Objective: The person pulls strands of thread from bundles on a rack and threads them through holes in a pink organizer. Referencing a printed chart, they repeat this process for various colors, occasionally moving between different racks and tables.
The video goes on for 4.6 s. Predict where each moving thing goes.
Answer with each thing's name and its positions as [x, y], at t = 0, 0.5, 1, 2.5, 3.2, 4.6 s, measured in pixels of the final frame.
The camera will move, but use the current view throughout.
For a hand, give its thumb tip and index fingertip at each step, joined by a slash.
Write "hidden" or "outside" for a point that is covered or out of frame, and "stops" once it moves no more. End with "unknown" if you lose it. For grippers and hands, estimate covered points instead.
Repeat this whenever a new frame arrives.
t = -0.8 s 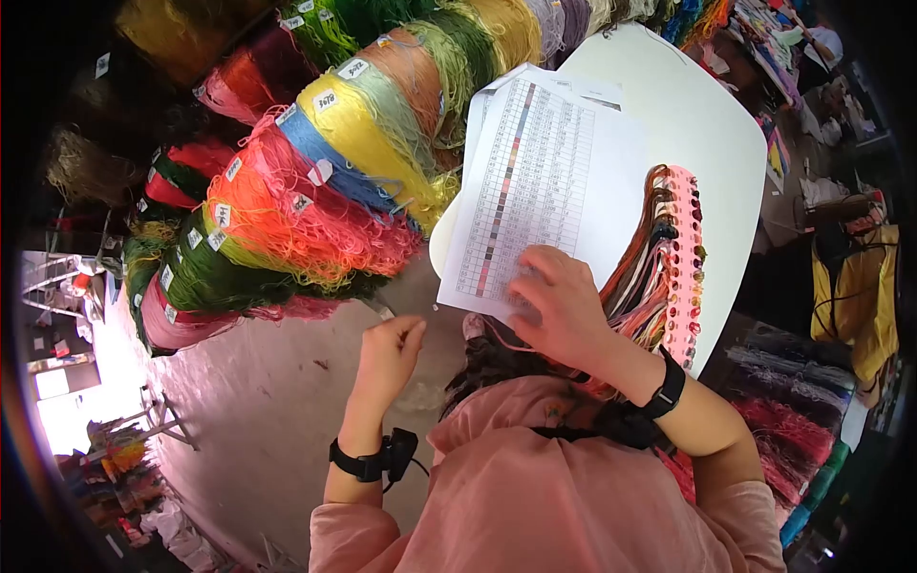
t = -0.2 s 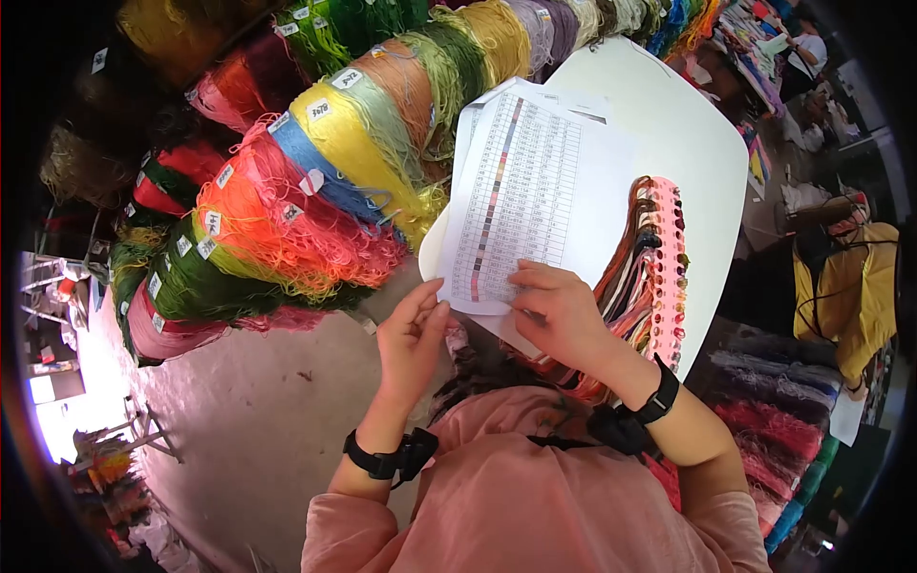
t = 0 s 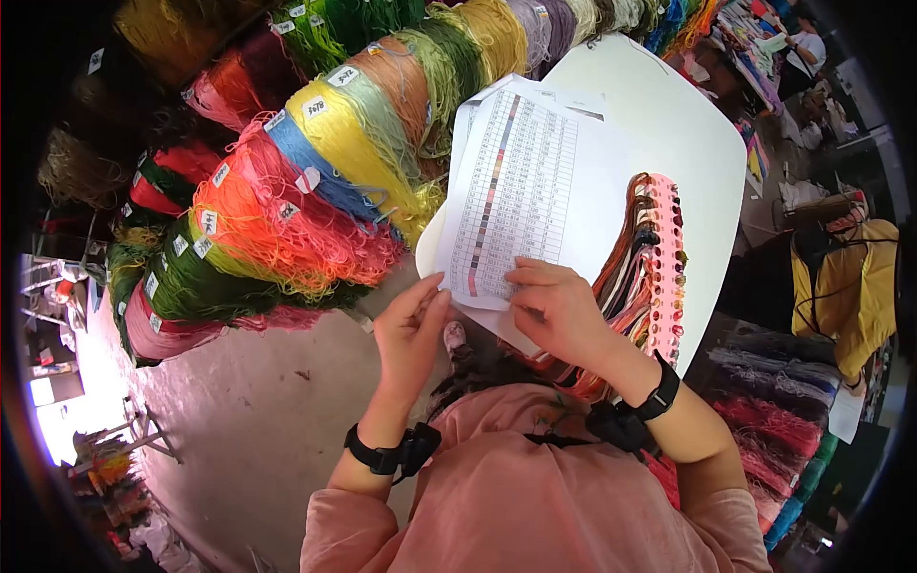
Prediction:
stack of printed chart sheets: [533, 203] [538, 203] [533, 206] [525, 201] [629, 209] [618, 231]
left hand: [442, 298]/[441, 275] [476, 284]/[479, 260] [475, 284]/[462, 240] [463, 283]/[451, 261] [570, 99]/[576, 59] [448, 57]/[464, 66]
right hand: [523, 313]/[517, 304] [496, 280]/[490, 273] [493, 275]/[485, 278] [501, 283]/[493, 281] [838, 347]/[832, 324] [741, 165]/[685, 144]

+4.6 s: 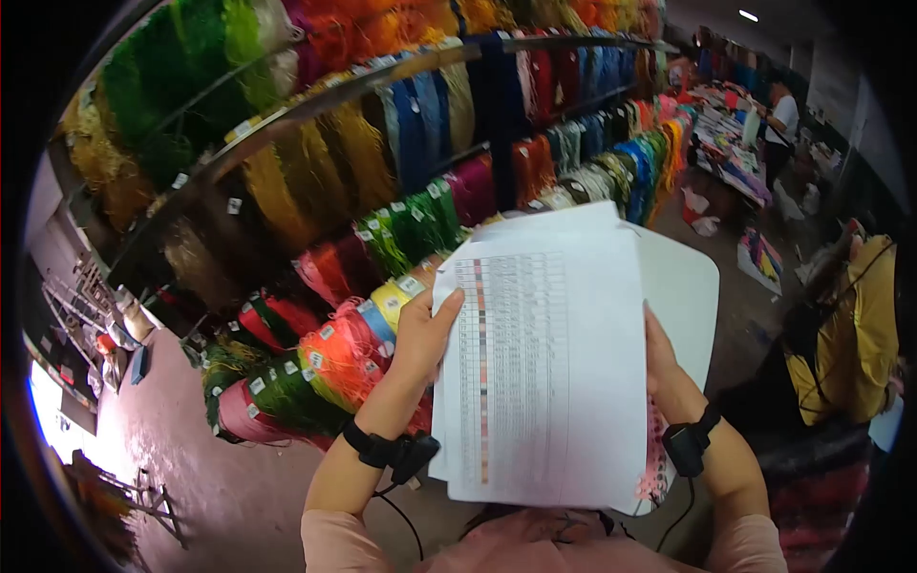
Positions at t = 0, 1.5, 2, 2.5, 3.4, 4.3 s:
stack of printed chart sheets: [542, 365] [544, 396] [579, 405] [614, 412] stops
left hand: [459, 293]/[468, 294] [514, 362]/[514, 336] unknown
right hand: [636, 304]/[600, 306] [671, 495]/[678, 483] unknown

